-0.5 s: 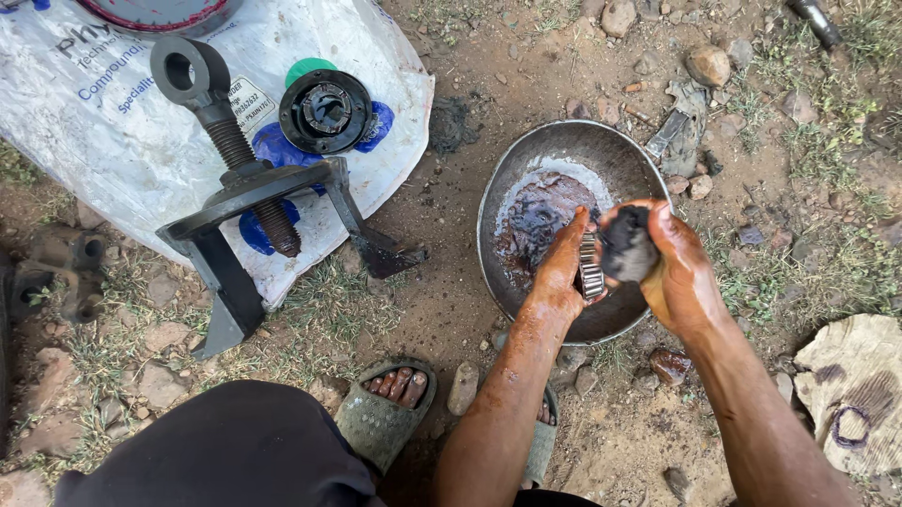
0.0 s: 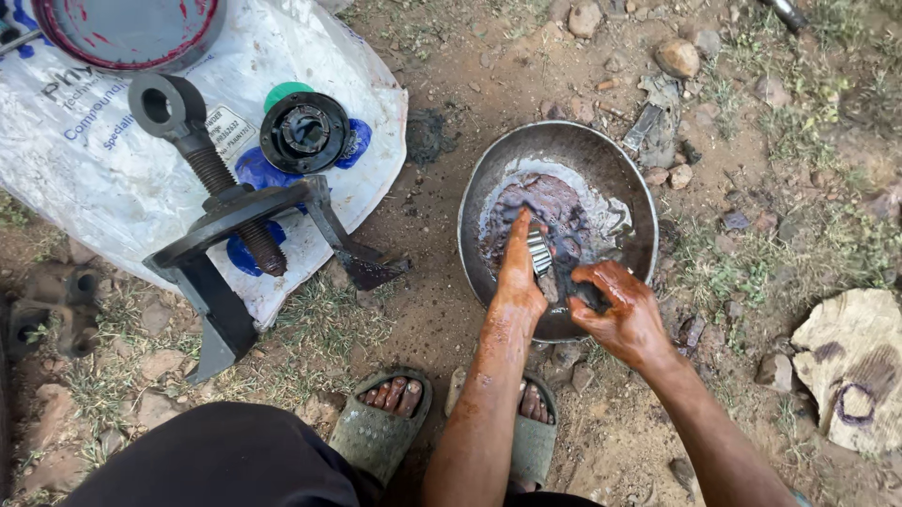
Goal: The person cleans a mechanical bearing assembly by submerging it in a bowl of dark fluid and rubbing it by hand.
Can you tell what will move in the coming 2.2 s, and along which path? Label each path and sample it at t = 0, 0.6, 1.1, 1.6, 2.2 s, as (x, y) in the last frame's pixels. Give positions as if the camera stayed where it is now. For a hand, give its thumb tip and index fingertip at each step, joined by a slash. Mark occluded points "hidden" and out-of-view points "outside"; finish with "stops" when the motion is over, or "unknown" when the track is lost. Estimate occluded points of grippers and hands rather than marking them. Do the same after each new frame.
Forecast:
steel roller bearing: (541, 256) (557, 233) (546, 266) (556, 255) (561, 241)
dark oily rag: (581, 287) (584, 248) (551, 224) (560, 213) (578, 260)
left hand: (524, 206)/(538, 211) (537, 205)/(571, 211) (543, 203)/(573, 216) (542, 199)/(576, 211) (559, 182)/(584, 189)
right hand: (574, 293)/(576, 269) (575, 266)/(566, 264) (571, 256)/(552, 254) (577, 239)/(572, 214) (568, 268)/(569, 245)

